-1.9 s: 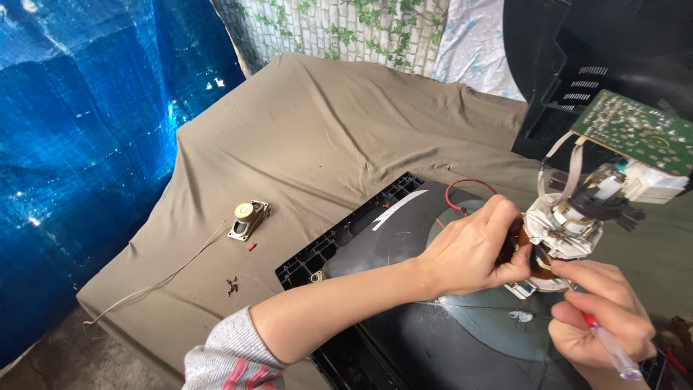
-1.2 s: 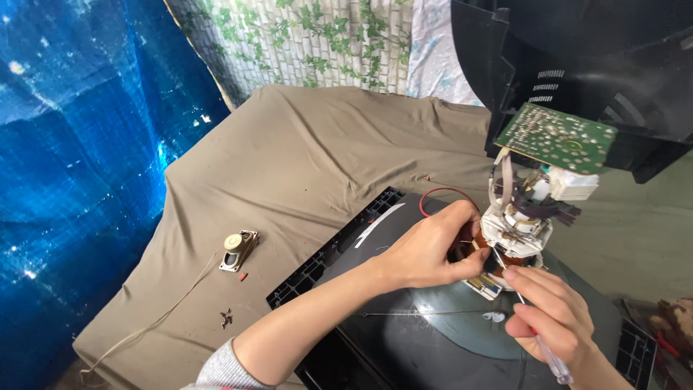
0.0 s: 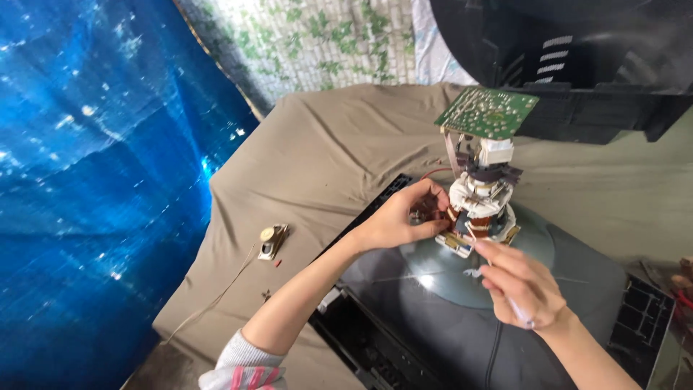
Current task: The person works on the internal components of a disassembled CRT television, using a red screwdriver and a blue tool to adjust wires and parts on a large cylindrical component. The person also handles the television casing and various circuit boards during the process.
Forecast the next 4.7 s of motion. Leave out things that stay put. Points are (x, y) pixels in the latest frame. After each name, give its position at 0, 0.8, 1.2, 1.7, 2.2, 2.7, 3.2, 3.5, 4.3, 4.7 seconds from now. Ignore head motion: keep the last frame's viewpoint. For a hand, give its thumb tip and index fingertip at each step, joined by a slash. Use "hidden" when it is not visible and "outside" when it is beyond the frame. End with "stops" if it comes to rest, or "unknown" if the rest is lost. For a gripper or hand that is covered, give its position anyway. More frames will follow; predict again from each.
red screwdriver with clear handle: (499, 280) (482, 260) (475, 258) (481, 260) (482, 269) (469, 266) (468, 266) (474, 264) (483, 265) (477, 261)
left hand: (447, 225)/(444, 209) (450, 217)/(440, 208) (447, 217)/(434, 219) (449, 217)/(444, 215) (436, 220)/(436, 211) (431, 218)/(432, 213) (430, 219)/(433, 214) (431, 219)/(433, 215) (435, 219)/(436, 206) (437, 216)/(439, 207)
right hand: (488, 279)/(483, 266) (477, 256)/(467, 246) (471, 263)/(459, 246) (475, 257)/(466, 246) (482, 276)/(463, 263) (472, 264)/(457, 258) (470, 264)/(460, 261) (482, 265)/(465, 259) (494, 268)/(474, 261) (480, 264)/(467, 259)

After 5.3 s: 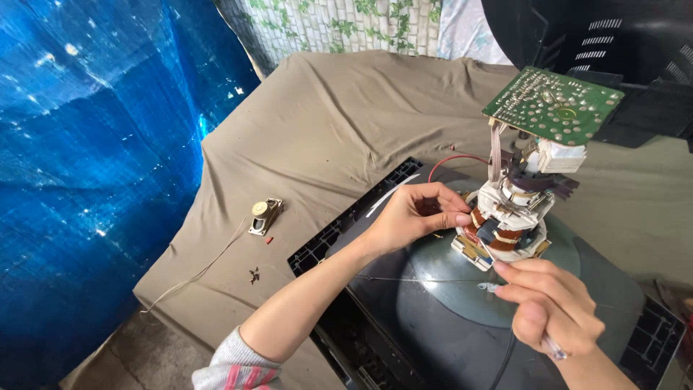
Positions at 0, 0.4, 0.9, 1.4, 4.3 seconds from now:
red screwdriver with clear handle: (522, 298) (508, 296) (510, 291) outside hidden
left hand: (463, 223)/(466, 212) (463, 223)/(465, 214) (463, 224)/(464, 216) (459, 263)/(458, 216) outside/(504, 376)
right hand: (534, 305)/(502, 284) (511, 302)/(491, 283) (510, 288)/(491, 280) outside outside

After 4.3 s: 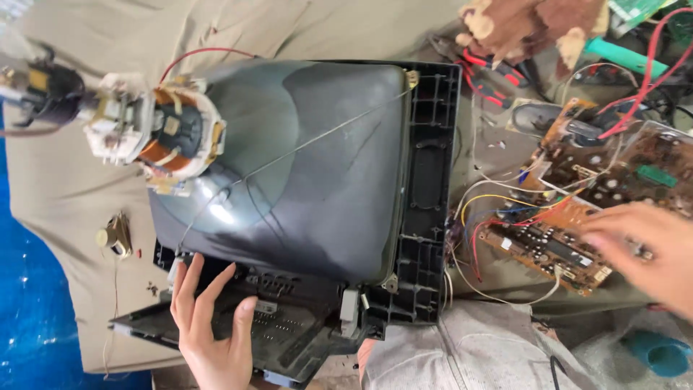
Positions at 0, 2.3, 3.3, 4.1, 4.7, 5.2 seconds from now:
blue screwdriver-like tool: hidden outside (169, 244) (285, 144) (222, 179) (165, 202)
left hand: (250, 301)/(230, 270) outside (104, 258)/(74, 145) (63, 204)/(67, 185) (78, 201)/(80, 183) (84, 199)/(87, 184)

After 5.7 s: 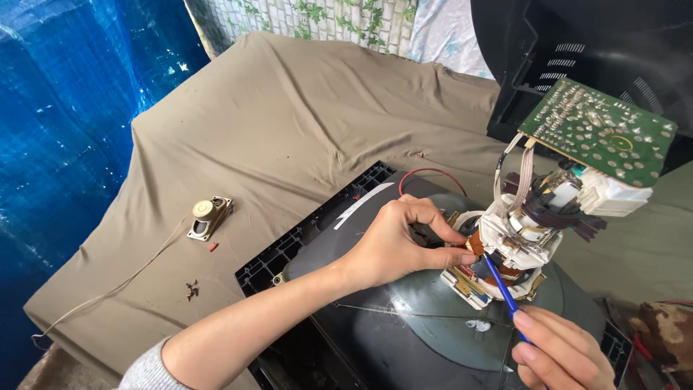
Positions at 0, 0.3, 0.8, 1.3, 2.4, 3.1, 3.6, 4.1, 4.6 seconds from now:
blue screwdriver-like tool: (518, 316) (523, 320) (516, 317) (511, 319) (530, 326) (512, 306) (516, 300) (522, 298) (503, 336)
left hand: (470, 261)/(461, 250) (470, 258)/(463, 250) (477, 260)/(465, 252) (491, 264)/(479, 255) (485, 259)/(476, 247) (461, 261)/(447, 242) (461, 259)/(446, 243) (467, 259)/(436, 238) (476, 272)/(438, 249)
right hand: (522, 361)/(527, 343) (529, 360)/(530, 338) (529, 369)/(508, 340) (536, 384)/(517, 361) (545, 365)/(527, 354) (540, 357)/(508, 331) (551, 359)/(543, 358) (538, 345)/(559, 356) (504, 378)/(499, 375)

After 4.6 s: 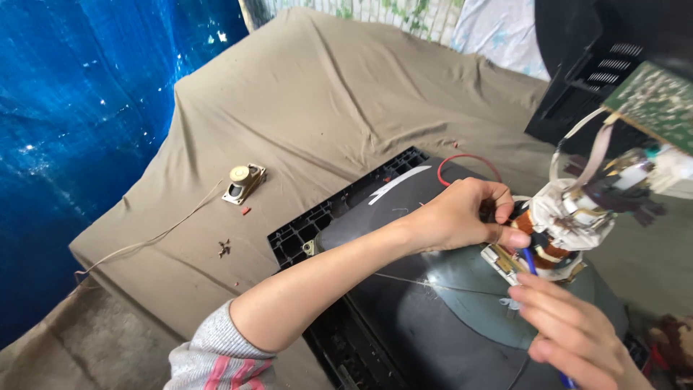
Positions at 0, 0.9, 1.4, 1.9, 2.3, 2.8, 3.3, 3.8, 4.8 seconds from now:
blue screwdriver-like tool: (545, 309) (582, 301) (598, 299) (606, 306) (597, 312) (582, 306) (574, 303) (578, 301) (597, 297)
left hand: (528, 244)/(492, 220) (516, 242)/(508, 218) (523, 245)/(515, 224) (529, 244)/(520, 221) (530, 244)/(525, 223) (529, 242)/(518, 223) (513, 238)/(502, 215) (517, 236)/(506, 208) (522, 242)/(505, 218)
right hand: (540, 349)/(540, 342) (583, 354)/(576, 310) (642, 325)/(591, 318) (625, 347)/(623, 305) (602, 342)/(591, 301) (583, 341)/(610, 325) (563, 340)/(561, 319) (580, 346)/(587, 324) (633, 322)/(605, 319)

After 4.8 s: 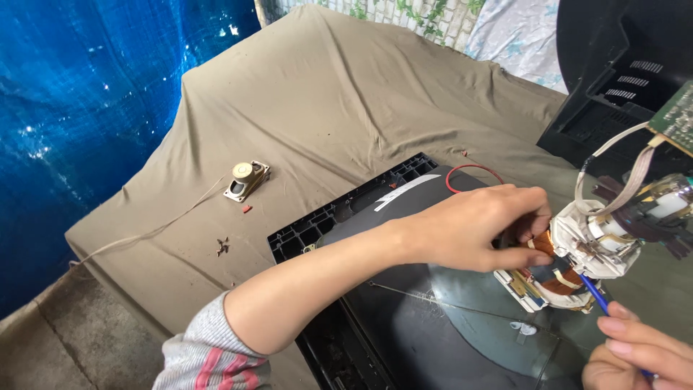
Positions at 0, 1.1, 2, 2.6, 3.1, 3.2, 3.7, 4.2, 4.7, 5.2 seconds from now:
blue screwdriver-like tool: (614, 323) (578, 337) (584, 340) (578, 343) (616, 340) (617, 342) (630, 346) (616, 339) (592, 341) (609, 344)
left hand: (546, 263)/(528, 236) (560, 267)/(552, 237) (568, 274)/(558, 241) (577, 278)/(551, 240) (571, 277)/(547, 237) (568, 275)/(544, 237) (572, 267)/(548, 237) (562, 259)/(551, 234) (561, 257)/(553, 231) (556, 258)/(547, 233)
right hand: (654, 353)/(622, 346) (574, 377)/(579, 366) (583, 377)/(581, 378) (565, 373)/(593, 352) (612, 350)/(634, 340) (616, 349)/(630, 335) (624, 354)/(636, 339) (619, 378)/(651, 364) (594, 356)/(594, 353) (611, 360)/(615, 326)

